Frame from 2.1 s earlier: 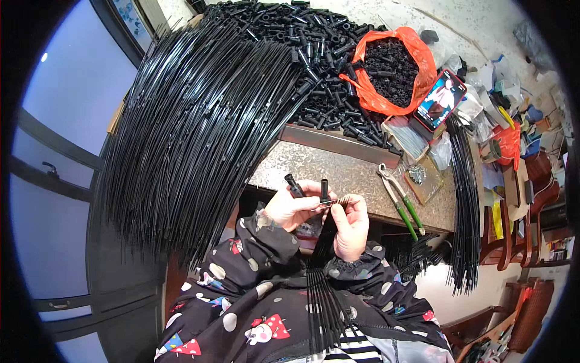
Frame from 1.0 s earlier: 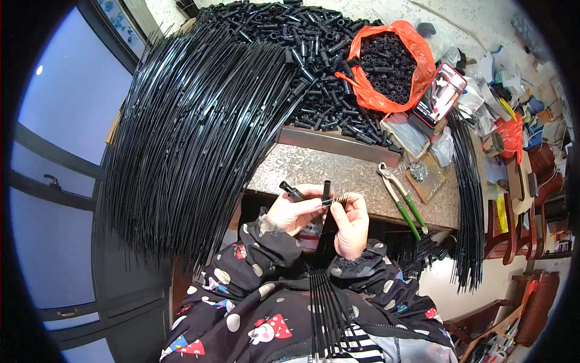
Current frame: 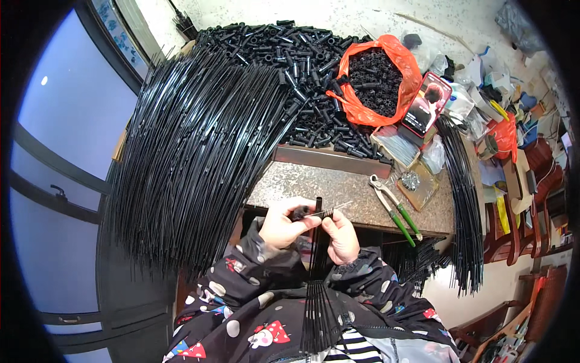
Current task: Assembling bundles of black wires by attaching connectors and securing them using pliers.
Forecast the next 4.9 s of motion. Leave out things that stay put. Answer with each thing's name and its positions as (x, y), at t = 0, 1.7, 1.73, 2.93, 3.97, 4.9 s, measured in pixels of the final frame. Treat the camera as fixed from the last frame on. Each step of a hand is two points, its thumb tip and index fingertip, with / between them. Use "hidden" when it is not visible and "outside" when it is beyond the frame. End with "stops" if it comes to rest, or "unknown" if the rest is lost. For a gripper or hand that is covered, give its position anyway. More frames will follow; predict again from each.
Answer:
bundle of black wire ribs: (317, 270) (319, 278) (318, 278) (319, 278) (318, 280) (318, 283)
long black plastic tube connector: (298, 213) (326, 190) (325, 191) (336, 206) (346, 211) (346, 216)
left hand: (324, 230)/(322, 217) (331, 210)/(339, 194) (331, 209)/(339, 193) (338, 246)/(338, 219) (339, 245)/(342, 227) (342, 253)/(342, 234)
right hand: (332, 225)/(325, 222) (334, 231)/(328, 227) (333, 230)/(328, 227) (344, 235)/(337, 231) (354, 241)/(341, 233) (351, 248)/(338, 238)

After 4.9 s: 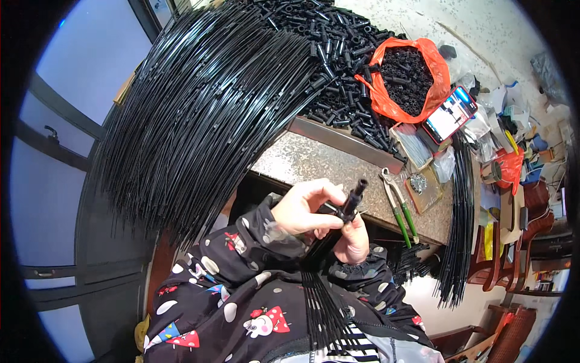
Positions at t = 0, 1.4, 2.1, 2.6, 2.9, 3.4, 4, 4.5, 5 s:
bundle of black wire ribs: (313, 263) (316, 219) (309, 220) (308, 207) (312, 206) (309, 201) (307, 193) (312, 194) (319, 152)
long black plastic tube connector: (353, 200) (339, 176) (328, 184) (320, 178) (325, 176) (316, 179) (310, 174) (317, 198) (327, 143)
green-handled pliers: (397, 203) (397, 203) (397, 203) (397, 203) (397, 203) (397, 203) (397, 203) (397, 203) (376, 191)
left hand: (343, 236)/(347, 216) (318, 241)/(332, 194) (326, 220)/(335, 201) (333, 232)/(338, 201) (332, 215)/(332, 205) (331, 215)/(331, 205) (330, 208)/(332, 210) (354, 229)/(362, 211) (358, 225)/(358, 132)
right hand: (353, 233)/(341, 221) (334, 217)/(335, 208) (323, 228)/(330, 220) (318, 219)/(336, 204) (327, 217)/(335, 216) (326, 217)/(336, 212) (323, 214)/(330, 196) (372, 242)/(379, 228) (375, 241)/(374, 231)

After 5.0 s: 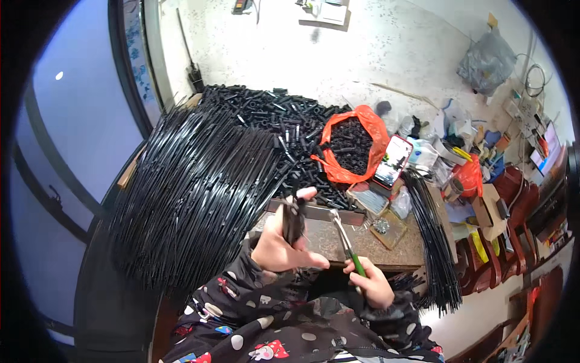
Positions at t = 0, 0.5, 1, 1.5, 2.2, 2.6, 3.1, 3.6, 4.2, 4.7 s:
bundle of black wire ribs: (293, 223) (285, 220) (291, 218) (293, 212) (297, 217) (297, 216) (307, 211) (290, 225) (269, 226) (287, 220)
long black plastic tube connector: (297, 216) (294, 205) (307, 205) (312, 194) (320, 198) (317, 196) (321, 196) (297, 207) (274, 207) (303, 211)
green-handled pliers: (348, 247) (344, 261) (347, 258) (342, 267) (327, 294) (326, 285) (330, 276) (334, 269) (348, 248) (328, 281)
left hand: (333, 271)/(318, 204) (335, 269)/(315, 210) (337, 271)/(320, 225) (328, 277)/(319, 226) (333, 291)/(325, 235) (336, 271)/(326, 235) (345, 256)/(334, 237) (332, 259)/(320, 228) (289, 245)/(295, 243) (317, 245)/(313, 237)
right hand: (358, 286)/(355, 280) (378, 299)/(383, 285) (371, 276)/(372, 257) (372, 291)/(367, 276) (344, 342)/(327, 332) (337, 325)/(325, 313) (328, 317)/(326, 310) (343, 303)/(340, 287) (380, 277)/(379, 272) (348, 311)/(337, 316)

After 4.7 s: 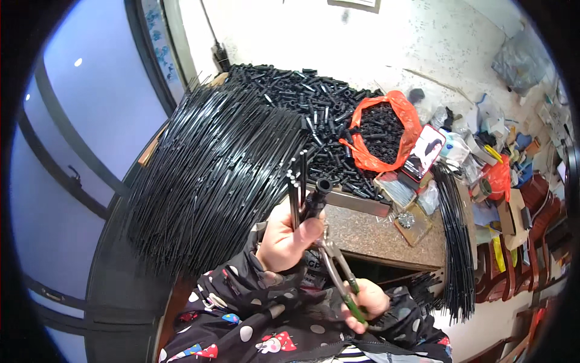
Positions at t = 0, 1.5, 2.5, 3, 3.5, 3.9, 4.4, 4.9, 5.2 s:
bundle of black wire ribs: (299, 207) (311, 213) (296, 223) (297, 225) (351, 239) (352, 241) (345, 240) (306, 213) (318, 220)
long black plastic tube connector: (317, 198) (327, 198) (299, 220) (300, 222) (360, 236) (364, 232) (354, 232) (311, 204) (329, 209)
green-handled pliers: (340, 272) (340, 270) (401, 205) (388, 214) (430, 205) (416, 221) (411, 269) (350, 274) (354, 273)
left hand: (329, 235)/(327, 226) (353, 262)/(340, 230) (338, 258)/(332, 227) (335, 252)/(330, 227) (377, 270)/(379, 234) (382, 270)/(370, 224) (373, 270)/(360, 217) (347, 267)/(343, 208) (359, 254)/(345, 236)
right hand: (358, 306)/(346, 309) (346, 307)/(332, 291) (408, 235)/(411, 226) (405, 243)/(406, 232) (399, 234)/(408, 228) (372, 254)/(385, 246) (358, 262)/(371, 256) (361, 307)/(351, 300) (369, 308)/(350, 288)

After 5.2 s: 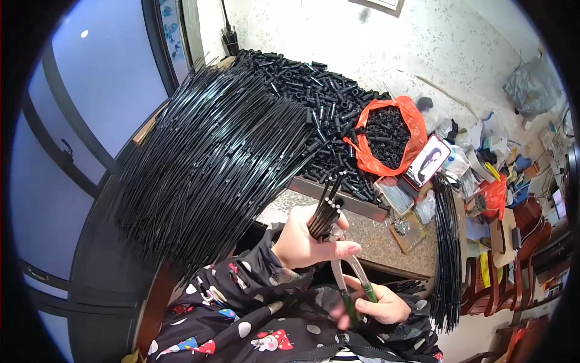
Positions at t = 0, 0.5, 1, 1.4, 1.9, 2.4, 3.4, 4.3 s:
bundle of black wire ribs: (324, 218) (332, 219) (319, 222) (312, 211) (258, 212) (254, 226) (338, 271) (328, 313)
long black plastic tube connector: (335, 208) (345, 213) (328, 215) (322, 205) (258, 207) (149, 146) hidden hidden
green-handled pliers: (351, 275) (362, 274) (354, 273) (358, 264) (375, 234) (379, 234) (382, 239) (382, 239)
left hand: (361, 257)/(349, 238) (362, 254)/(351, 236) (368, 253)/(350, 234) (364, 248)/(356, 218) (298, 234)/(296, 230) (160, 160)/(181, 173) (334, 262)/(335, 262) (306, 281)/(315, 274)
right hand: (362, 311)/(345, 289) (371, 298)/(368, 274) (355, 301)/(355, 273) (361, 293)/(365, 267) (375, 263)/(386, 260) (378, 263)/(393, 254) (384, 275)/(379, 262) outside

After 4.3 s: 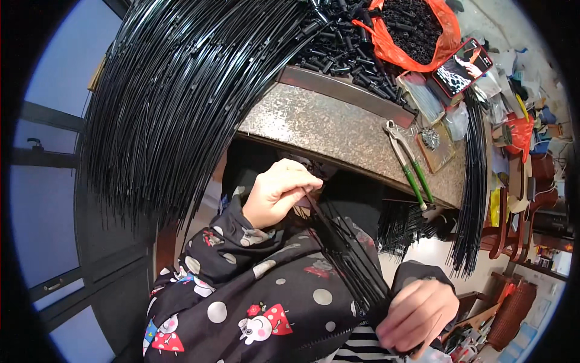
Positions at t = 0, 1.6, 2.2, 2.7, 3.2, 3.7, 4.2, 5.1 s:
bundle of black wire ribs: (343, 252) (365, 170) (384, 156) (398, 147) (369, 145) (344, 195) (346, 203) (385, 170)
short round black plastic connector: hidden hidden hidden hidden (398, 112) (373, 165) (377, 171) (410, 146)
left hand: (311, 202)/(322, 193) (364, 196)/(373, 157) (409, 149)/(413, 139) (396, 57)/(400, 56) (394, 123)/(405, 109) (369, 179)/(384, 165) (365, 186)/(385, 178) (392, 168)/(395, 160)
right hand: outside/(412, 358) (389, 188)/(391, 148) (416, 153)/(411, 141) (433, 149)/(429, 141) (401, 153)/(395, 148) (391, 195)/(390, 178) (395, 203)/(392, 174) (417, 175)/(418, 153)

